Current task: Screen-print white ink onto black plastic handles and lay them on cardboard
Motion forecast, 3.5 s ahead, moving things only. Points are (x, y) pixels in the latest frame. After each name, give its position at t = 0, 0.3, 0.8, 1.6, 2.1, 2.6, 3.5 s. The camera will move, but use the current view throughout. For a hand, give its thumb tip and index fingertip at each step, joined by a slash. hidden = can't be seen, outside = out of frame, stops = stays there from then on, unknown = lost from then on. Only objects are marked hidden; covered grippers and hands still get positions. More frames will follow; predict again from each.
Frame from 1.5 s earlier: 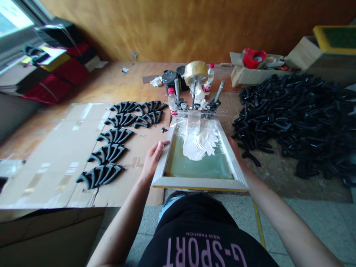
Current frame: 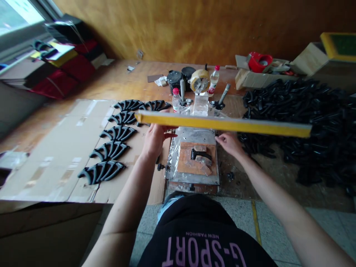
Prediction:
screen-printing frame: (214, 122) (218, 113) (218, 113) (218, 113) (218, 113) (201, 155) (197, 154)
ink-covered squeegee: (201, 105) (201, 105) (201, 105) (201, 105) (201, 105) (201, 105) (198, 160)
black plastic handle: (201, 154) (198, 154) (185, 163) (143, 155) (147, 157) stops
black plastic handle: hidden hidden hidden (236, 147) (197, 153) hidden hidden
left hand: (159, 113)/(169, 116) (186, 146)/(191, 148) (193, 162)/(193, 159) (151, 158)/(151, 157) (157, 124)/(160, 123) (163, 142)/(171, 142) (175, 156)/(172, 151)

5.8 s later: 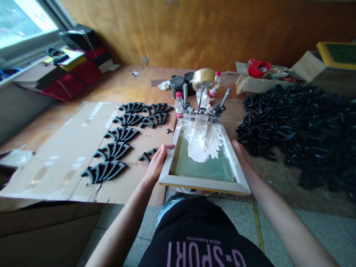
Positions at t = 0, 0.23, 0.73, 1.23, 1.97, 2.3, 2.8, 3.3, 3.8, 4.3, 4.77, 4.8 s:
screen-printing frame: (202, 154) (199, 156) (198, 155) (201, 156) (222, 113) (222, 113) (222, 113) (202, 156) (198, 155) (199, 156) (214, 132) (216, 123)
ink-covered squeegee: (201, 124) (200, 133) (199, 153) (203, 126) (205, 102) (205, 102) (205, 102) (205, 102) (198, 157) (199, 157) (205, 102) (205, 102)
black plastic handle: hidden hidden hidden hidden (185, 162) (135, 165) (141, 159) stops
black plastic handle: hidden hidden hidden hidden hidden (233, 145) (206, 153) hidden hidden hidden (135, 167) (135, 167)
left hand: (167, 146)/(173, 146) (176, 159)/(172, 152) (176, 159)/(173, 154) (170, 150)/(171, 146) (184, 163)/(188, 166) (143, 161)/(147, 168) (155, 134)/(158, 140) (168, 148)/(174, 148) (175, 160)/(173, 155) (176, 159)/(173, 154) (155, 119)/(170, 120) (156, 114)/(170, 115)
right hand: (222, 143)/(219, 141) (205, 137)/(205, 127) (204, 158)/(202, 160) (209, 126)/(209, 117) (198, 161)/(197, 163) (237, 146)/(231, 144) (210, 153)/(206, 149) (227, 144)/(222, 141) (201, 159)/(199, 161) (198, 161)/(195, 159) (228, 128)/(228, 130) (225, 133)/(226, 135)

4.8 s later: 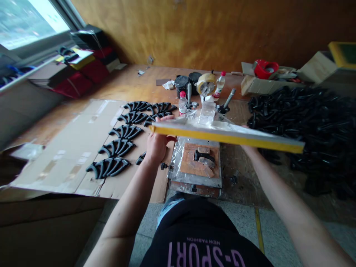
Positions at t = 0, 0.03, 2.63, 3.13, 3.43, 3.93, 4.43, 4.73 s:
screen-printing frame: (217, 132) (219, 124) (227, 117) (227, 117) (227, 117) (226, 115) (201, 155) (201, 155)
ink-covered squeegee: (207, 113) (207, 113) (207, 113) (207, 113) (207, 113) (207, 113) (205, 132) (203, 158)
right hand: (232, 129)/(232, 131) (229, 134)/(229, 136) (206, 157)/(202, 156) (198, 157)/(194, 151) (196, 162)/(193, 154) (232, 139)/(229, 137) (204, 139)/(202, 130) (209, 160)/(204, 162)

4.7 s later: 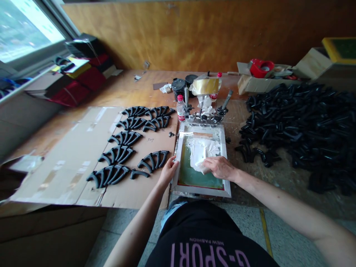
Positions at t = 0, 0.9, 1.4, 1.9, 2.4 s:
screen-printing frame: (201, 158) (213, 146) (217, 110) stops
ink-covered squeegee: (204, 164) (203, 117) stops
black plastic handle: hidden hidden (194, 155) (141, 191) (147, 195)
left hand: (179, 162)/(177, 157) (162, 132)/(174, 135) (192, 164)/(197, 168) (147, 188)/(151, 198) (143, 173)/(143, 170)
right hand: (210, 163)/(205, 166) (233, 124)/(231, 126) (200, 159)/(202, 162) (159, 169)/(158, 168) (157, 167)/(156, 162)

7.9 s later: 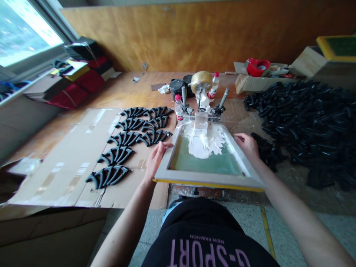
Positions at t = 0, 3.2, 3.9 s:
ink-covered squeegee: (201, 122) (201, 122) (204, 158)
left hand: (164, 143)/(172, 142) (170, 150)/(174, 148) (177, 160)/(176, 157)

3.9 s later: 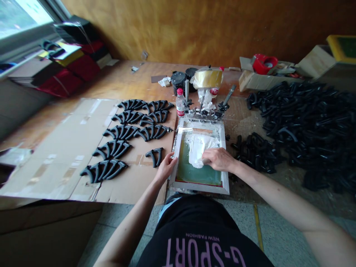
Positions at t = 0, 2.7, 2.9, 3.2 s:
screen-printing frame: (201, 155) (221, 113) stops
ink-covered squeegee: (205, 157) (206, 98) stops
black plastic handle: hidden (237, 147) (237, 146) (226, 140)
right hand: (207, 161)/(204, 164) (238, 143)/(232, 139) (240, 148)/(235, 144) (224, 145)/(224, 143)

